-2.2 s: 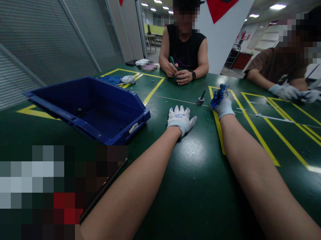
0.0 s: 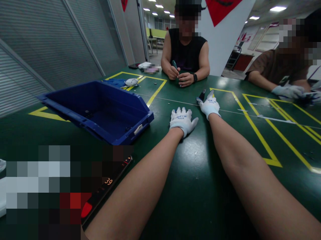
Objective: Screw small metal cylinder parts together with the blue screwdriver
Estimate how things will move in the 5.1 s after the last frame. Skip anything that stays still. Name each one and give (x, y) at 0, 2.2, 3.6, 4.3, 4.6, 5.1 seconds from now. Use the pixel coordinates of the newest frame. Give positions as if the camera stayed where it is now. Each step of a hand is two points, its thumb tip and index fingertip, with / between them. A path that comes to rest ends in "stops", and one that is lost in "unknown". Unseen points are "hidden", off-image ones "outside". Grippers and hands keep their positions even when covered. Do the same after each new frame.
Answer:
metal shaft with round base: (201, 101) (214, 107) hidden hidden hidden hidden
black cylinder housing with metal tip: (203, 95) (216, 99) hidden hidden hidden hidden
metal shaft with round base: hidden hidden (287, 128) (202, 167) (200, 164) (196, 167)
black cylinder housing with metal tip: hidden hidden (291, 123) (202, 158) (191, 160) (176, 147)
left hand: (198, 118)/(190, 111) (168, 114)/(160, 111) (217, 147)/(209, 135) (215, 181)/(205, 149) (207, 174)/(198, 157) (189, 150)/(176, 135)
right hand: (198, 99)/(213, 92) (240, 153)/(232, 153) (271, 133)/(272, 127) (211, 172)/(203, 149) (225, 181)/(207, 179) (228, 155)/(222, 146)

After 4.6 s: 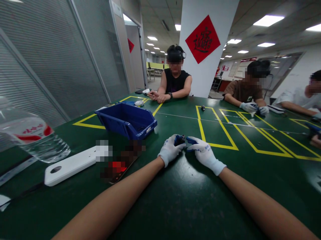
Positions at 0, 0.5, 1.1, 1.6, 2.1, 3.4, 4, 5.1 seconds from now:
metal shaft with round base: (183, 141) (181, 143) (181, 143) (181, 143) (182, 141) (183, 142) (186, 142) (186, 112)
black cylinder housing with metal tip: (179, 139) (171, 133) (169, 133) (172, 133) (177, 134) (182, 137) (185, 140) (186, 109)
left hand: (186, 144)/(183, 139) (177, 133)/(171, 128) (166, 126)/(168, 129) (174, 129)/(171, 127) (181, 137)/(177, 128) (185, 142)/(184, 134) (183, 144)/(182, 139) (187, 126)/(182, 120)
right hand: (196, 148)/(187, 149) (199, 139)/(197, 135) (196, 144)/(194, 136) (191, 139)/(191, 131) (184, 137)/(183, 133) (183, 148)/(185, 140) (184, 147)/(186, 140) (183, 113)/(190, 107)

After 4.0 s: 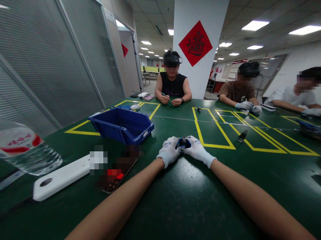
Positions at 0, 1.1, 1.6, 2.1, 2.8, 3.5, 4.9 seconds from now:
metal shaft with round base: (183, 145) (182, 114) (181, 114) (180, 115) (180, 115) (180, 115) (182, 114)
black cylinder housing with metal tip: (182, 142) (182, 111) (182, 111) (182, 110) (181, 109) (181, 113) (183, 111)
metal shaft with round base: (241, 139) (241, 139) (241, 139) (241, 139) (241, 139) (241, 139) (225, 133)
black cylinder housing with metal tip: (244, 135) (244, 135) (244, 135) (244, 135) (244, 135) (244, 135) (225, 130)
left hand: (180, 146)/(179, 142) (184, 128)/(178, 122) (185, 127)/(180, 122) (185, 127)/(180, 123) (185, 127)/(180, 122) (178, 121)/(180, 120) (184, 140)/(186, 136)
right hand: (182, 150)/(183, 142) (179, 115)/(186, 109) (179, 112)/(182, 109) unknown

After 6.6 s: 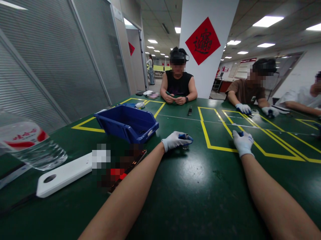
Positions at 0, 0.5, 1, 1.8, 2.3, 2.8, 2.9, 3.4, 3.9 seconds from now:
metal shaft with round base: (185, 139) (184, 140) (189, 144) (181, 141) (179, 141) (188, 133) (183, 138) (186, 138) (188, 139)
black cylinder housing with metal tip: (183, 137) (182, 135) (186, 136) (178, 134) (173, 133) (178, 133) (179, 132) (183, 133) (184, 134)
left hand: (191, 143)/(192, 140) (188, 130)/(189, 130) (186, 123)/(188, 125) (175, 124)/(182, 125) (171, 127)/(177, 126) unknown

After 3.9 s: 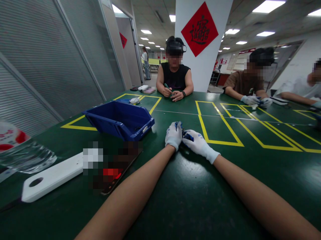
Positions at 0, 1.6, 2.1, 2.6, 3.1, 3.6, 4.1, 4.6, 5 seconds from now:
metal shaft with round base: (184, 135) hidden (187, 140) (186, 133) (186, 135) (187, 135) (192, 135) (194, 134) (185, 122)
black cylinder housing with metal tip: (180, 129) hidden (185, 130) (181, 129) (178, 126) (181, 124) (189, 129) (191, 129) (185, 118)
right hand: (183, 138)/(182, 135) (165, 147)/(161, 142) (196, 129)/(194, 122) (185, 134)/(183, 130) (183, 141)/(187, 134) (184, 141)/(189, 138) (187, 139)/(191, 137) (188, 138)/(190, 134) (185, 124)/(189, 117)

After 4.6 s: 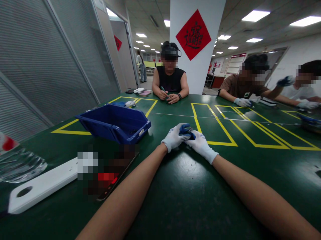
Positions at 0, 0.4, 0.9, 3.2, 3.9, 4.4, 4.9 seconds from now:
metal shaft with round base: (190, 135) (181, 125) (179, 115) (178, 112) stops
black cylinder housing with metal tip: (187, 131) (181, 120) (180, 111) (180, 101) (177, 109) stops
left hand: (189, 136)/(188, 125) (180, 129)/(174, 122) (179, 122)/(172, 117) (183, 120)/(179, 117) (182, 120)/(180, 117) (176, 116)/(175, 115) (176, 126)/(174, 123)
right hand: (184, 140)/(186, 136) (182, 126)/(185, 119) (179, 115)/(183, 115) (178, 102)/(179, 100) (175, 110)/(177, 111) (180, 110)/(186, 105) (220, 125)/(222, 116)

